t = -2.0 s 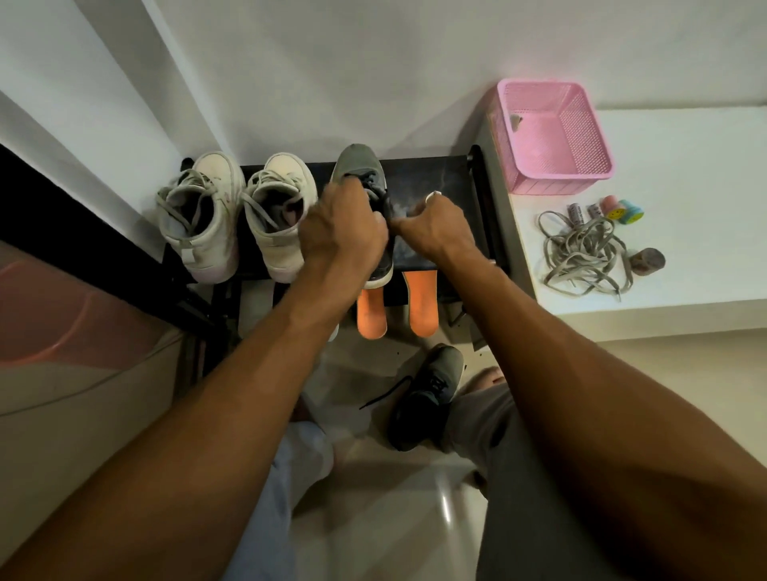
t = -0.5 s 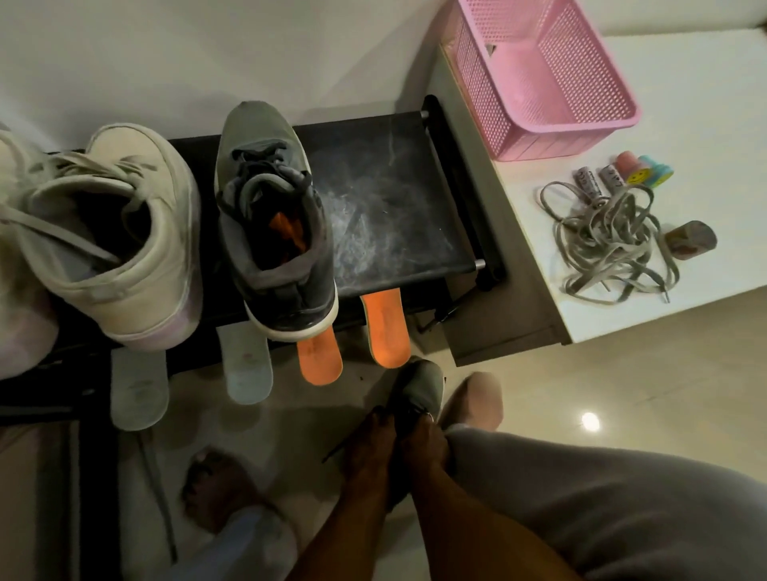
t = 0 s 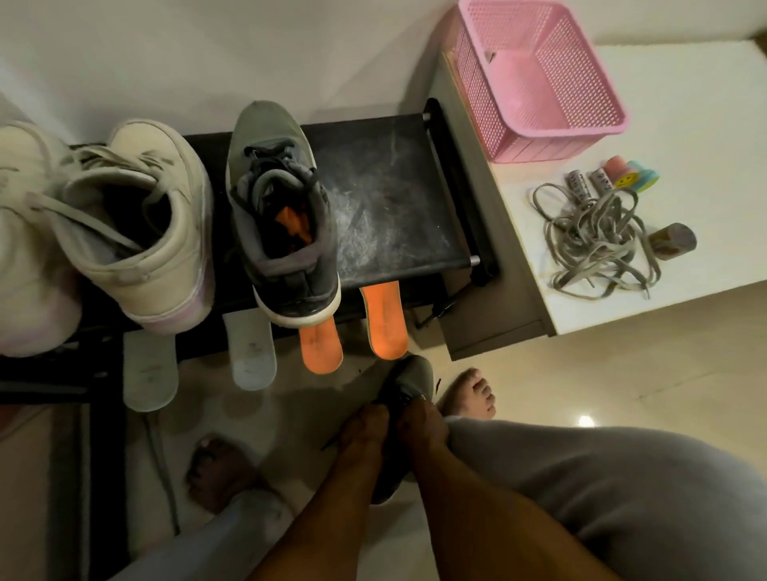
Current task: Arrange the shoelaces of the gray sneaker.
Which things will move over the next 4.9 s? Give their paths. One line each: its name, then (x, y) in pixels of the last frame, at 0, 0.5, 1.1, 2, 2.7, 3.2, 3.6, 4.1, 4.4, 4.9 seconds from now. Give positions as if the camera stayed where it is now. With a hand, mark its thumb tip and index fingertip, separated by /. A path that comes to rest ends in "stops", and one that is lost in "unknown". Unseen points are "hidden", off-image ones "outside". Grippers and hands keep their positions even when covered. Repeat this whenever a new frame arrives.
gray sneaker with black laces: hidden (384, 521) (531, 466) (430, 229) (423, 233) (433, 236) stops

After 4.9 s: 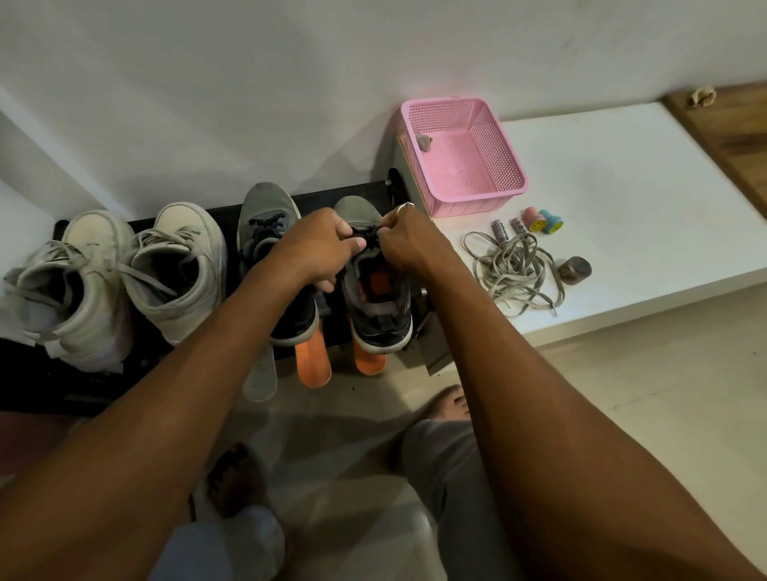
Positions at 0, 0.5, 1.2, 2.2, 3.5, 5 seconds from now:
gray sneaker with black laces: (375, 278) (371, 275) (366, 276) (368, 268) (366, 272) (357, 269)
left hand: (364, 238)/(353, 246) (329, 262)/(330, 252) (350, 265)/(334, 239) (351, 231)/(332, 228) (335, 203)/(326, 239) (345, 218)/(331, 239)
right hand: (386, 233)/(381, 241) (407, 252)/(393, 244) (353, 237)/(361, 236) (365, 222)/(361, 219) (368, 201)/(381, 223) (350, 222)/(355, 229)

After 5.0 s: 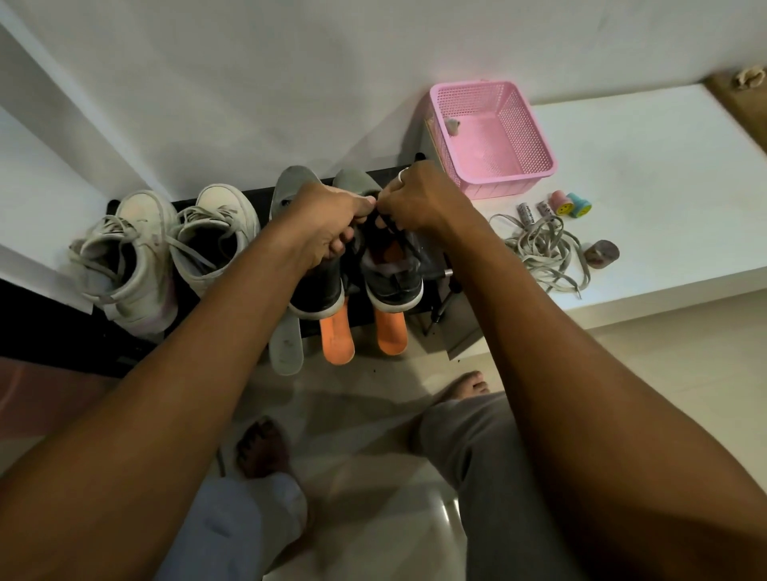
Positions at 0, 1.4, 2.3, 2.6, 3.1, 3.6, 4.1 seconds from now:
left hand: (374, 197)/(361, 215) (377, 205)/(382, 220) (374, 238)/(369, 243) (337, 225)/(340, 237) (348, 218)/(344, 235) (354, 209)/(336, 203) (385, 224)/(385, 229)
right hand: (380, 199)/(384, 208) (384, 174)/(376, 174) (392, 193)/(385, 196) (396, 228)/(390, 222) (385, 226)/(380, 223) (416, 213)/(412, 222) (408, 216)/(400, 213)

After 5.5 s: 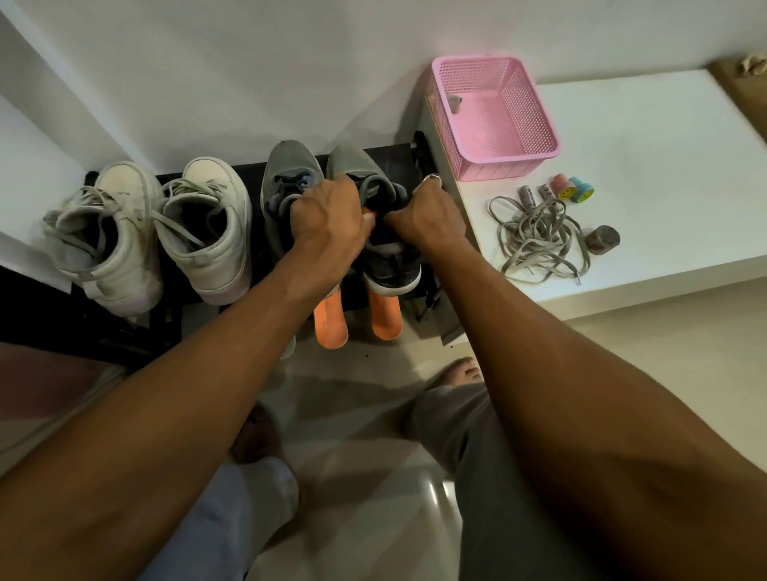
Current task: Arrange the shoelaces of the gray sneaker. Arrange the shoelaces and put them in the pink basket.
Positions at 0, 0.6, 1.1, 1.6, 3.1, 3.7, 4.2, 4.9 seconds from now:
gray sneaker with black laces: (378, 223) (377, 221) (378, 222) (386, 222) (382, 241) stops
left hand: (370, 210)/(340, 193) (366, 210)/(337, 185) (357, 217)/(336, 186) (364, 190)/(338, 157) outside unknown
right hand: (387, 212)/(420, 194) (388, 217)/(408, 213) (382, 222)/(410, 200) (388, 207)/(419, 195) unknown

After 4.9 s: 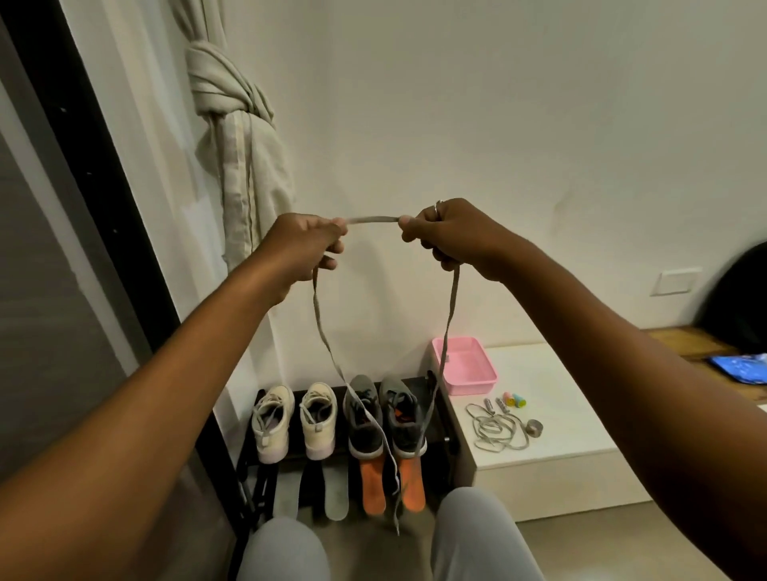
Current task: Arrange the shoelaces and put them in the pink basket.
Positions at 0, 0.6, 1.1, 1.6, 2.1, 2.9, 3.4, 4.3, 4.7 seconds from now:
flat light gray shoelace: (373, 219) (379, 233) (397, 266) (395, 263) (388, 246) (383, 240) (384, 288) (389, 283) (393, 273)
left hand: (344, 215)/(349, 232) (375, 233)/(384, 252) (387, 221)/(396, 245) (395, 229)/(404, 234) (386, 220)/(361, 172) (345, 197)/(365, 207) (381, 277)/(402, 291) (373, 263)/(398, 280) (369, 243)/(366, 283)
right hand: (399, 218)/(405, 244) (379, 217)/(401, 245) (397, 213)/(386, 236) (395, 223)/(403, 218) (387, 239)/(382, 266) (384, 250)/(387, 280) (373, 263)/(408, 270) (378, 242)/(412, 278) (387, 232)/(418, 274)

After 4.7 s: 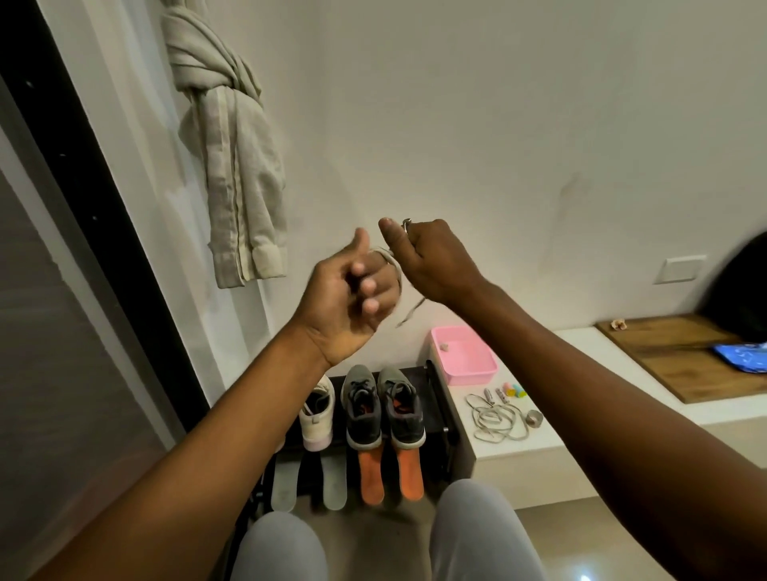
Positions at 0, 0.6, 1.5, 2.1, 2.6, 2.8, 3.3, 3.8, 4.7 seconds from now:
flat light gray shoelace: (391, 264) (351, 260) (367, 278) (336, 273) (341, 279) (336, 288) (345, 285) (348, 286) (353, 288)
left hand: (366, 231)/(361, 274) (329, 223)/(362, 227) (335, 227)/(346, 261) (311, 244)/(342, 246) (326, 264)/(356, 254) (318, 270)/(347, 261) (329, 267)/(358, 257) (349, 264)/(373, 269) (332, 275)/(355, 265)
right hand: (385, 219)/(418, 264) (362, 252)/(404, 286) (376, 252)/(385, 296) (359, 290)/(368, 298) (339, 290)/(344, 292) (345, 309)/(335, 312) (351, 296)/(353, 296) (365, 288)/(365, 281) (352, 295)/(362, 280)

